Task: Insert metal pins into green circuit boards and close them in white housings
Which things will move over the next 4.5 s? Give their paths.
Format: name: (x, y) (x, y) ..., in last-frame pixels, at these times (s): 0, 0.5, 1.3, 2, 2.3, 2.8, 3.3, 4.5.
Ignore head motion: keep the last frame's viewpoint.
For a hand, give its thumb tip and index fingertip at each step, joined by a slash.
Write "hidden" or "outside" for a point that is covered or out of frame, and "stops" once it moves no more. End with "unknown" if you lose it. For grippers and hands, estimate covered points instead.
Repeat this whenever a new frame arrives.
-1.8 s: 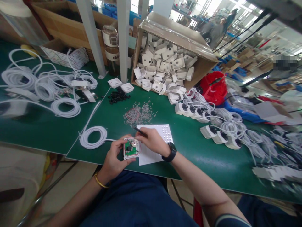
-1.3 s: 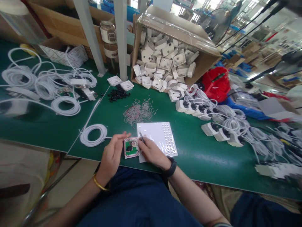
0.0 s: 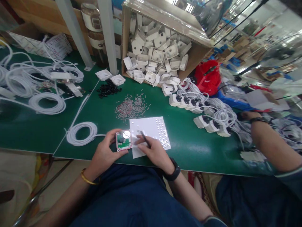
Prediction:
white housing with green circuit board and cable: (123, 140) (134, 143) (134, 144) (134, 143) (134, 144) (134, 143) (132, 140) (130, 139)
metal tweezers: (145, 139) (179, 148) (181, 148) (179, 147) (180, 148) (180, 151) (151, 138) (151, 137)
left hand: (127, 149)/(121, 131) (135, 152)/(132, 134) (136, 151)/(132, 134) (137, 151)/(133, 135) (136, 151)/(132, 135) (136, 153)/(132, 134) (136, 150)/(128, 130) (135, 149)/(127, 130)
right hand: (142, 144)/(139, 137) (188, 145)/(173, 148) (172, 146)/(171, 149) (171, 146)/(171, 149) (171, 146)/(170, 149) (172, 150)/(173, 150) (150, 137)/(151, 138) (146, 135)/(147, 137)

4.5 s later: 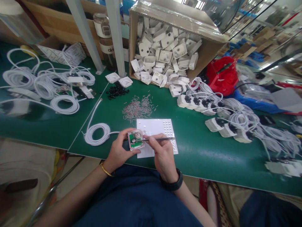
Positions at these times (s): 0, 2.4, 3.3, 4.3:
white housing with green circuit board and cable: (136, 140) (133, 137) (134, 139) (130, 137)
metal tweezers: (157, 139) (145, 137) (160, 102) (188, 146)
white plastic housing cover: (126, 82) (126, 82) (126, 82) (169, 145)
left hand: (140, 150)/(133, 130) (131, 146)/(129, 126) (132, 145)/(130, 130) (135, 145)/(127, 129)
right hand: (151, 137)/(152, 139) (138, 145)/(133, 136) (153, 104)/(150, 109) (177, 150)/(179, 145)

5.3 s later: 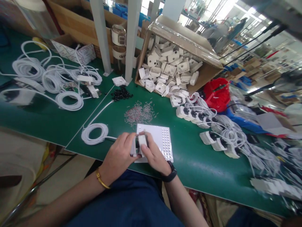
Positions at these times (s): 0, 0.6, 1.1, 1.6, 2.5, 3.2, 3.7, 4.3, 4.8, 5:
white housing with green circuit board and cable: (134, 146) (133, 142) (131, 137) (131, 143) stops
metal tweezers: (147, 140) (146, 140) (146, 135) (158, 124) (149, 127) (136, 136) (146, 123) (137, 122) (145, 144) (137, 146)
white plastic housing cover: (142, 144) (134, 140) (132, 134) (131, 146) stops
left hand: (138, 151)/(138, 137) (136, 150)/(128, 131) (128, 135)/(131, 125) (124, 121)/(126, 122) (127, 119)/(127, 118) (114, 133)/(112, 132) (122, 138)/(122, 139) (121, 143)/(123, 141) (115, 130)/(115, 124) (124, 117)/(123, 117)
right hand: (143, 144)/(140, 134) (136, 144)/(135, 139) (134, 143)/(136, 133) (156, 128)/(153, 125) (145, 134)/(144, 133) (139, 137)/(133, 137) (143, 127)/(143, 128) (140, 128)/(138, 127) (144, 147)/(141, 145) (144, 150)/(139, 149)

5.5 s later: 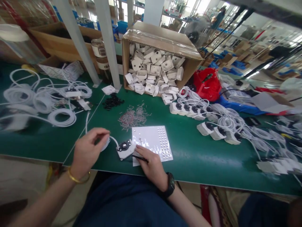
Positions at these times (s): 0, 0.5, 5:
white housing with green circuit board and cable: (126, 149) (124, 150) (186, 124)
metal tweezers: (140, 158) (128, 150) (129, 130)
white plastic housing cover: (127, 152) (124, 153) (186, 127)
white housing with green circuit board and cable: (74, 95) (74, 95) (117, 134)
left hand: (109, 136)/(109, 134) (117, 164)/(121, 163) (114, 129)/(113, 126)
right hand: (138, 159)/(133, 148) (131, 156)/(127, 140) (121, 136)/(120, 133)

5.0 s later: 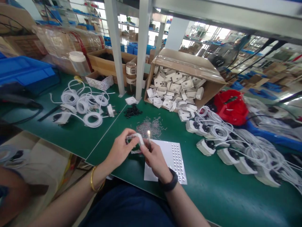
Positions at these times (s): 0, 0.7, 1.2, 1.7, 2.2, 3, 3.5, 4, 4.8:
metal tweezers: (149, 141) (155, 149) (152, 151) (138, 119) (150, 117) (145, 146) (147, 141) (137, 145) (138, 146)
white housing with green circuit board and cable: (135, 143) (143, 158) (143, 158) (143, 155) (139, 154) (137, 157) (139, 159) stops
left hand: (136, 137)/(135, 135) (145, 163)/(143, 147) (144, 164)/(147, 148) (142, 163)/(142, 144) (141, 162)/(137, 146) (143, 166)/(139, 149) (142, 170)/(138, 149) (143, 170)/(136, 150) (142, 169)/(135, 152)
right hand: (143, 145)/(140, 142) (149, 150)/(148, 151) (149, 146)/(145, 147) (141, 125)/(142, 125) (150, 121)/(150, 124) (141, 156)/(141, 160) (142, 149)/(143, 150) (140, 148)/(142, 152) (140, 148)/(140, 152)

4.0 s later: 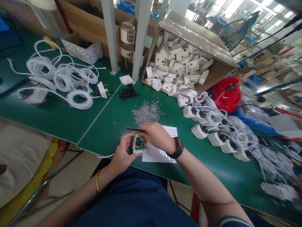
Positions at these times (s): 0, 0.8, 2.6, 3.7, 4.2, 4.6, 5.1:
metal tweezers: (136, 130) (137, 131) (146, 139) (115, 96) (155, 136) (133, 150) (130, 141)
left hand: (142, 154)/(134, 135) (141, 153)/(133, 136) (131, 144)/(131, 129) (133, 148)/(134, 130) (135, 147)/(136, 130) (136, 148)/(137, 131) (136, 147)/(135, 132)
right hand: (139, 133)/(141, 137) (139, 133)/(140, 137) (140, 143)/(138, 149) (123, 98)/(121, 98) (145, 142)/(145, 140) (141, 144)/(136, 144) (137, 142)/(136, 140)

